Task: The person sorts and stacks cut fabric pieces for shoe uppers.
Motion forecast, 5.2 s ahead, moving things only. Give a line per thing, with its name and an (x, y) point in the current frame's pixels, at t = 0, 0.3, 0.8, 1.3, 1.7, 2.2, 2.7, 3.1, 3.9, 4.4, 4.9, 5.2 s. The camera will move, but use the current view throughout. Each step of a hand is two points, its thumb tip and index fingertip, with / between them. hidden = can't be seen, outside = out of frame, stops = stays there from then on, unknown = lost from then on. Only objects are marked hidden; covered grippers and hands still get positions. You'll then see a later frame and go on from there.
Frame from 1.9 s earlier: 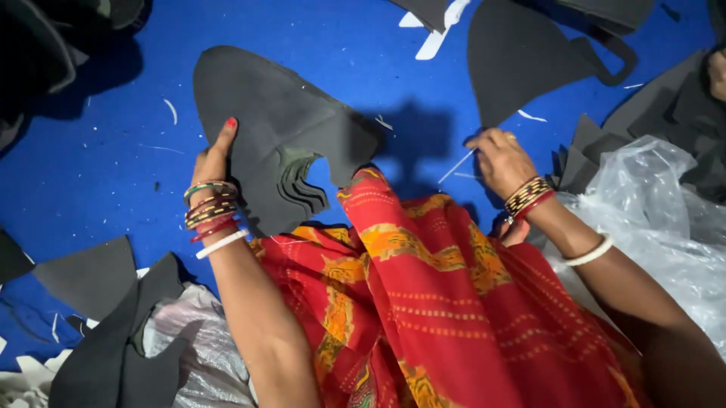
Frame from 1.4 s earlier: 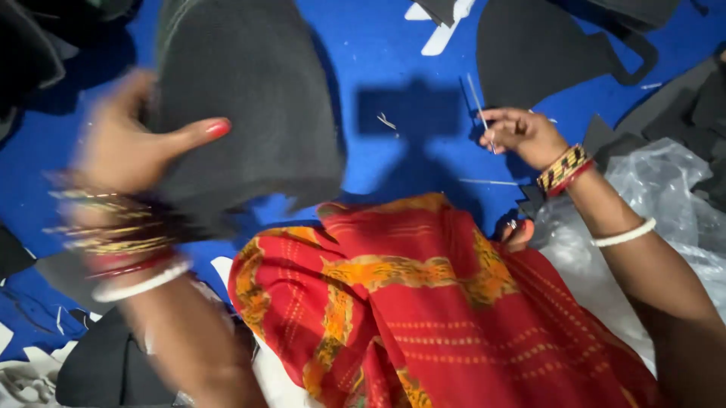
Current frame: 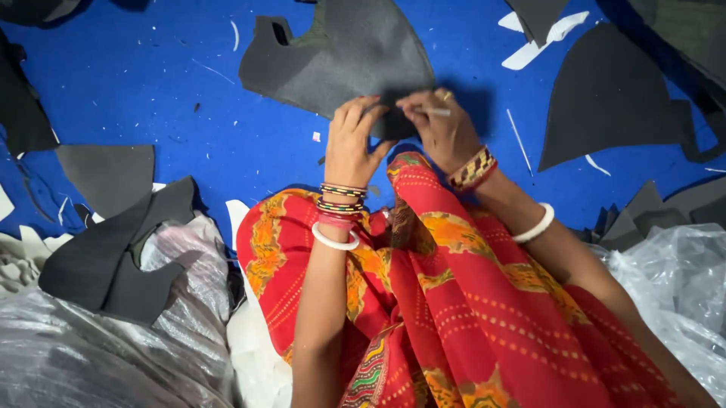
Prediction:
thin white marking stick: (431, 111) (446, 104) (472, 91) (432, 109) (489, 100) (415, 108) (391, 149) (439, 88) (396, 114) (442, 90) (412, 100) (434, 95)
left hand: (390, 142)/(383, 106) (392, 142)/(387, 105) (352, 103)/(346, 86) (390, 144)/(379, 97) (383, 136)/(379, 101) (359, 113)/(370, 99) (386, 143)/(376, 97) (392, 141)/(379, 100) (364, 110)/(366, 94) (361, 110)/(361, 93) (360, 111)/(360, 87) (365, 112)/(362, 87)
right hand: (410, 106)/(409, 100) (423, 107)/(424, 102) (445, 88)/(451, 90) (418, 112)/(419, 106) (452, 102)/(458, 99) (394, 98)/(400, 95) (396, 132)/(397, 125) (426, 106)/(416, 94) (404, 110)/(404, 110) (422, 109)/(420, 91) (394, 101)/(394, 99) (417, 103)/(418, 98)

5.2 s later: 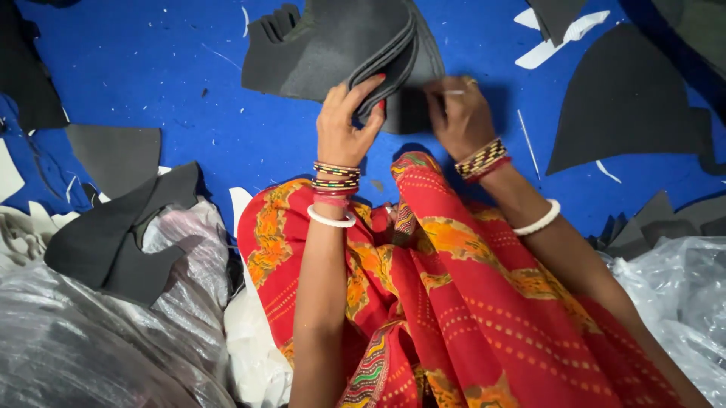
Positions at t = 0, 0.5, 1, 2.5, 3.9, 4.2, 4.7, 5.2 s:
thin white marking stick: (449, 92) (471, 89) (443, 77) (463, 56) (465, 52) (437, 120) (478, 75) (465, 43)
left hand: (378, 106)/(377, 79) (382, 112)/(382, 83) (392, 130)/(382, 90) (386, 121)/(376, 78) (384, 123)/(369, 75) (380, 114)/(369, 67) (381, 116)/(371, 69) (380, 124)/(370, 67)
right hand: (431, 99)/(432, 94) (445, 115)/(446, 93) (439, 95)/(424, 85) (432, 96)/(425, 84) (437, 87)/(428, 80) (421, 114)/(425, 111) (445, 104)/(452, 81) (433, 75)/(424, 68)

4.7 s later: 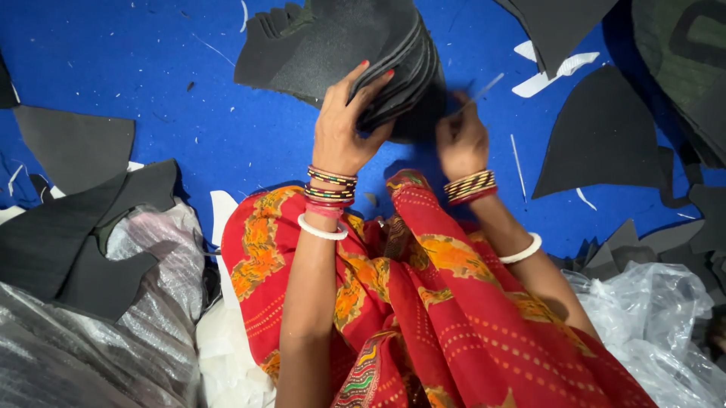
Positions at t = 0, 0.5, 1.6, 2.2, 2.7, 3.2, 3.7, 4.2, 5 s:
stack of dark gray fabric uppers: (344, 57) (339, 56) (345, 58) (344, 55) (345, 55) (341, 56) (341, 54) (341, 55) (327, 48)
thin white marking stick: (479, 94) (477, 62) (471, 102) (483, 97) (472, 110) (469, 84) hidden hidden (467, 84)
left hand: (387, 123)/(387, 75) (385, 131)/(385, 73) (387, 126)/(392, 73) (385, 125)/(389, 68) (389, 122)/(390, 67) (392, 125)/(389, 69) (384, 121)/(381, 61) (383, 121)/(383, 64) (377, 98)/(376, 62)
right hand: (444, 118)/(453, 96) (439, 88)/(429, 80) (438, 128)/(437, 111) (431, 107)/(433, 100) (446, 111)/(443, 105) (456, 104)/(446, 95) (428, 96)/(425, 77) (425, 106)/(430, 93) (467, 86)/(450, 84)

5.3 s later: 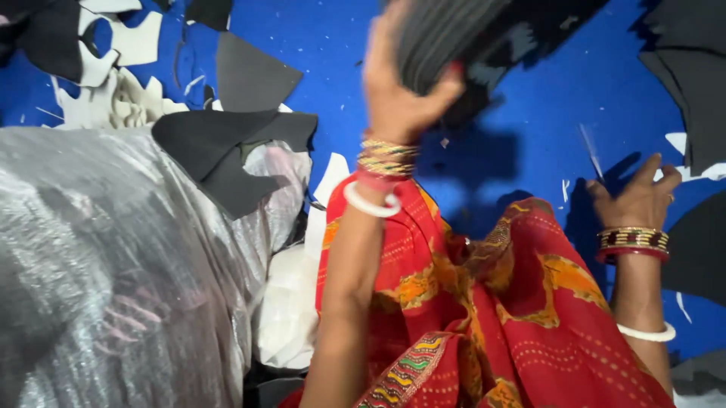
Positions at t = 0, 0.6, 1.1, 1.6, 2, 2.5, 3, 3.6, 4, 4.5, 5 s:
stack of dark gray fabric uppers: (482, 40) (242, 24) (278, 40) (278, 40) (261, 49) (281, 18) (292, 109) (203, 38) (302, 64) (302, 52) (302, 52)
thin white marking stick: (592, 154) (614, 157) stops
black notched fabric upper: (227, 153) (227, 153) (227, 153) (241, 157) (219, 138) outside (248, 54) hidden hidden hidden hidden
left hand: (454, 71)/(409, 3) (300, 69)/(289, 25) (223, 109)/(184, 114) (214, 151)/(170, 151) (197, 128)/(192, 125) (44, 83)/outside (283, 99)/(294, 63) (207, 290)/(139, 277) (468, 226)/(467, 206) (493, 261)/(504, 232) (477, 230)/(466, 213)
right hand: (596, 180)/(639, 156) (576, 178)/(595, 169) (548, 177)/(559, 163) (346, 49)/(362, 64) (307, 47)/(324, 70) (382, 61)/outside (376, 121)/(302, 36) outside (355, 69)/(390, 56) (606, 322)/(583, 305) (532, 201)/(528, 196)

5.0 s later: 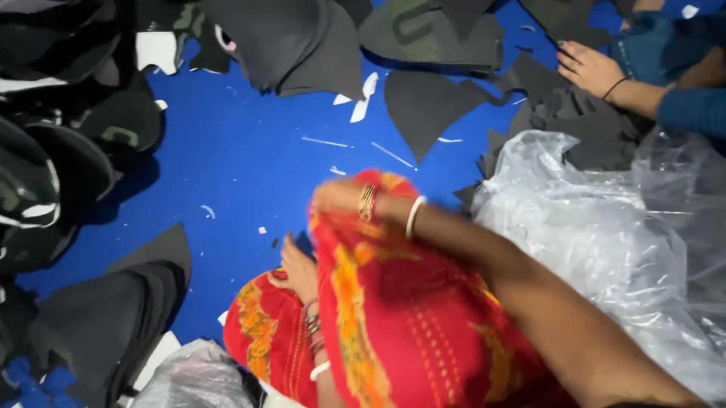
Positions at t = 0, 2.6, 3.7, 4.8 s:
stack of green and gray fabric uppers: (431, 36) hidden (141, 211) (136, 222)
left hand: (327, 252)/(311, 251) (282, 156)/(302, 117) (217, 251)/(226, 232) (148, 288)/(102, 334)

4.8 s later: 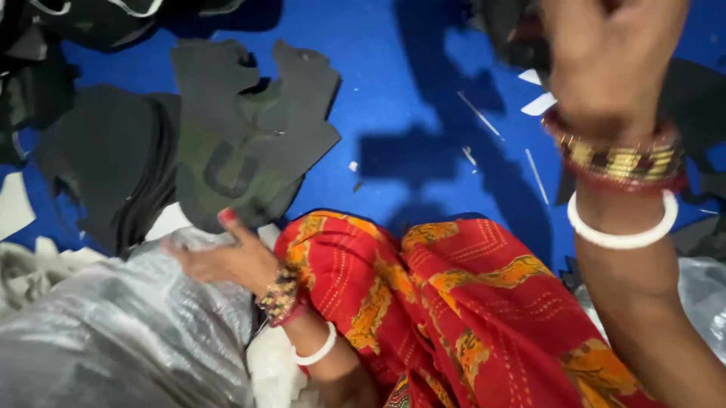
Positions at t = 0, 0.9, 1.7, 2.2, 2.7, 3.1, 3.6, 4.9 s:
thin white marking stick: (480, 114) (513, 118) (537, 191) stops
single green and gray fabric upper: hidden (412, 117) (406, 102) (428, 161) stops
dark gray rounded fabric piece: hidden hidden hidden (512, 1) (539, 14) (403, 103) (407, 98) (410, 87)
left hand: (225, 212)/(164, 248) (394, 159)/(358, 122) (401, 161)/(370, 113) (393, 172)/(377, 129) (407, 153)/(357, 104) (373, 123)/(365, 115) (374, 117)/(362, 98) (365, 117)/(360, 107)
right hand: outside (522, 140)/(522, 140) (533, 154)/(545, 156) outside outside (426, 105)/(436, 83) (430, 92)/(443, 69) (440, 84)/(461, 80)

